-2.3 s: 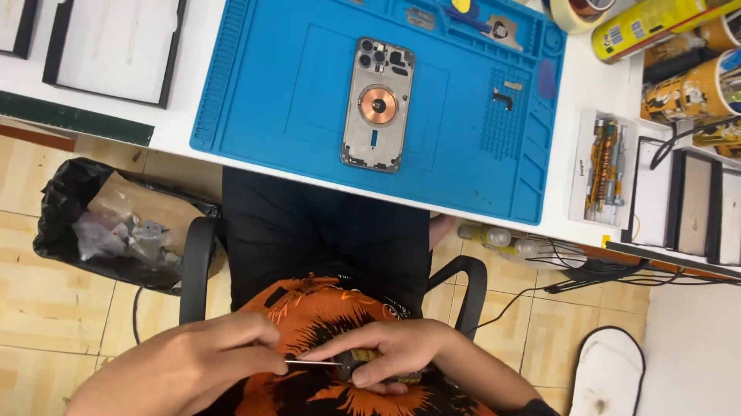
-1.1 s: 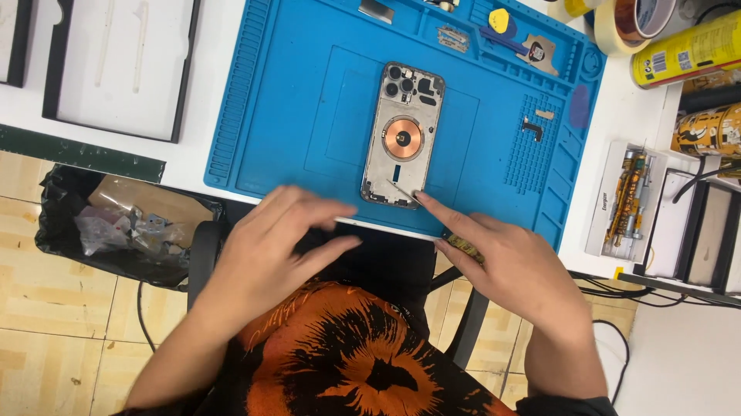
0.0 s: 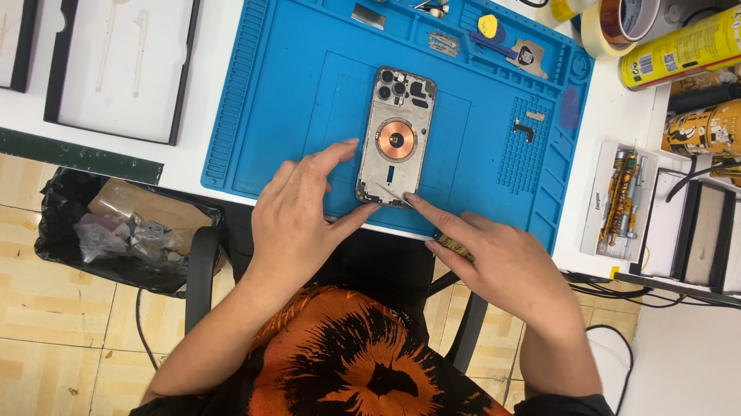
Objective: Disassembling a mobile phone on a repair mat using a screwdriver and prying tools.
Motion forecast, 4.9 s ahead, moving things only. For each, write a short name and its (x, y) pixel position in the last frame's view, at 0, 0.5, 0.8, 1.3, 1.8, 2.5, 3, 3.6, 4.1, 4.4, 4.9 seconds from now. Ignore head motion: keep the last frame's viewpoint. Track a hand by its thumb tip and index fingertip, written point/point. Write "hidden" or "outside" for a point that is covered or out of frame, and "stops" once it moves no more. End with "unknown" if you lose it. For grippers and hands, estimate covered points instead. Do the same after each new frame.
corded rotary tool with thin metal rod: (450, 243) (451, 242) (451, 241) (448, 244) (452, 247) (465, 256) (460, 255) (460, 261) (468, 261) (471, 262) (458, 396)
left hand: (377, 198)/(351, 146) (378, 199)/(351, 145) (380, 201)/(352, 145) (343, 204)/(339, 166) (335, 160)/(332, 105) (358, 145)/(348, 96) outside (81, 283)/(31, 274) (174, 297)/(125, 254) (283, 302)/(272, 263) (391, 390)/(411, 386)
right hand: (430, 249)/(411, 195) (428, 247)/(407, 193) (429, 248)/(408, 194) (427, 249)/(405, 194) (430, 251)/(407, 197) (447, 260)/(420, 210) (440, 264)/(414, 211) (441, 272)/(419, 214) (450, 272)/(430, 213) (450, 272)/(434, 212) (430, 408)/(404, 364)

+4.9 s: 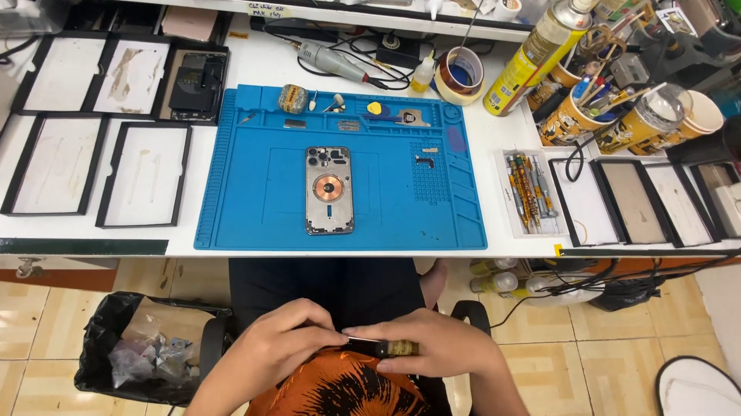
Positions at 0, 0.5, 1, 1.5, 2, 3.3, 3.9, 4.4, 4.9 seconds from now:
corded rotary tool with thin metal rod: (394, 347) (382, 411) (377, 409) (373, 403) (390, 196) (378, 173) (385, 173) (391, 175) (385, 218)
left hand: (331, 345)/(346, 339) (320, 406)/(336, 407) outside/(324, 415) outside/(297, 415) (297, 198)/(286, 202) (295, 185)/(261, 208) (299, 186)/(262, 219) (305, 208)/(273, 247) (306, 243)/(311, 258)
right hand: (378, 369)/(346, 333) outside/(345, 394) (383, 400)/(336, 400) outside/(332, 390) (381, 209)/(345, 195) (379, 156)/(338, 181) (389, 154)/(343, 183) (378, 165)/(363, 179) (384, 211)/(358, 207)

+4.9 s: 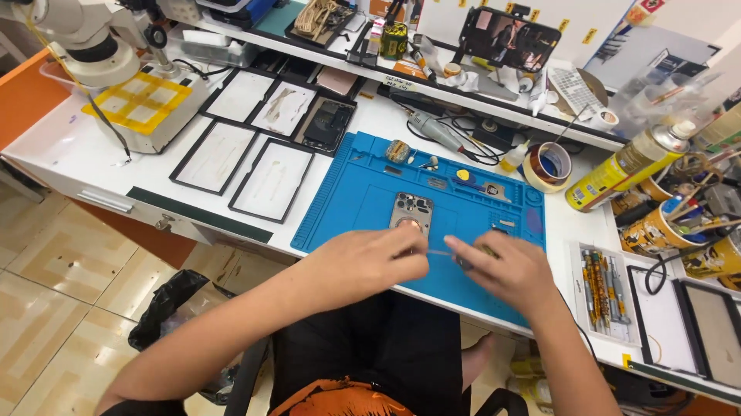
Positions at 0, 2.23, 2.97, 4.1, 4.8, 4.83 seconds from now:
corded rotary tool with thin metal rod: (472, 258) hidden (492, 339) hidden (504, 181) (503, 182)
right hand: (463, 256)/(447, 243) outside (480, 348)/(466, 315) unknown

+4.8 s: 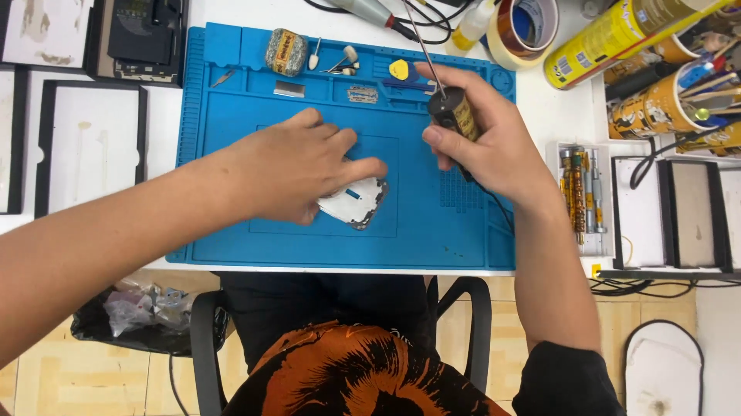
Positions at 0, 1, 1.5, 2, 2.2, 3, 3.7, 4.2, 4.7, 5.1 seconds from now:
phone chassis with copper charging coil: (338, 190) (314, 164) (309, 161) (311, 164) (313, 166) (313, 166) (324, 167) (327, 169) (327, 164) (326, 161)
corded rotary tool with thin metal rod: (452, 113) (416, 191) (409, 190) (418, 197) (421, 198) (422, 198) (432, 193) (435, 189) (415, 181) (410, 184)
left hand: (314, 202)/(379, 172) (294, 225)/(326, 102) (262, 228)/(322, 124) (257, 218)/(321, 121) (258, 218)/(323, 123) (260, 217)/(323, 124) (264, 210)/(330, 129) (269, 209)/(333, 130) (269, 208)/(336, 125) (269, 207)/(335, 124)
right hand: (423, 131)/(421, 67) (402, 199)/(386, 153) (401, 198)/(385, 156) (406, 203)/(392, 160) (410, 206)/(396, 163) (411, 206)/(395, 163) (417, 203)/(402, 156) (418, 201)/(401, 152) (397, 197)/(383, 148) (396, 200)/(379, 150)

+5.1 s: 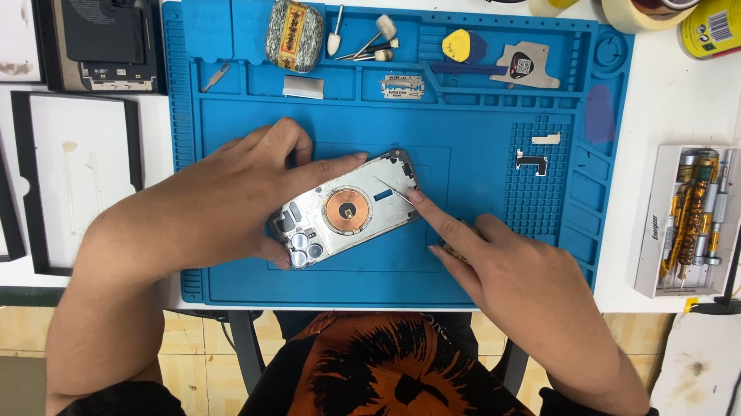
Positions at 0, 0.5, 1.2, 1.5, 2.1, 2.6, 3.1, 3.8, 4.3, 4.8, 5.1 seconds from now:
left hand: (281, 268)/(359, 157) (281, 266)/(360, 156) (280, 267)/(357, 155) (282, 266)/(358, 155) (282, 268)/(358, 156) (281, 268)/(359, 155) (282, 267)/(359, 156) (281, 269)/(357, 155) (282, 271)/(353, 149) (283, 275)/(353, 136) (310, 296)/(359, 167)
right hand: (437, 260)/(417, 195) (435, 252)/(418, 184) (438, 244)/(423, 174) (436, 244)/(421, 174) (434, 245)/(415, 176) (431, 246)/(412, 178) (429, 246)/(410, 179) (426, 247)/(405, 180) (427, 248)/(408, 180) (420, 251)/(402, 182) (432, 253)/(419, 184)

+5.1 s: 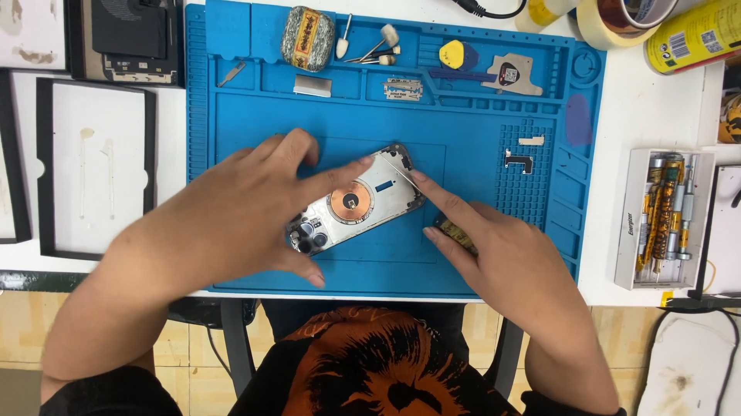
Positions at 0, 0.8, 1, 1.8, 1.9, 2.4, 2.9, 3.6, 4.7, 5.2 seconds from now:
phone chassis with copper charging coil: (352, 200) (349, 202) (349, 202) (349, 202) (349, 202) (349, 202) (349, 202) (349, 202) (381, 201) (381, 197)
corded rotary tool with thin metal rod: (455, 232) (453, 235) (452, 235) (449, 257) (450, 264) (388, 393) outside outside (446, 272) (431, 258)
left hand: (314, 280)/(364, 157) (285, 163)/(262, 159) (125, 262)/(124, 248) (78, 359)/(90, 401) (72, 362)/(79, 392) (343, 345)/(382, 334) (264, 389)/(303, 393) outside (389, 277)/(291, 239) (376, 262)/(282, 241)
right hand: (429, 238)/(418, 174) (428, 242)/(417, 178) (425, 243)/(413, 179) (422, 266)/(406, 199) (423, 273)/(408, 204) (361, 396)/(408, 292) outside/(354, 348) outside/(344, 395) (425, 277)/(409, 215) (415, 263)/(395, 204)

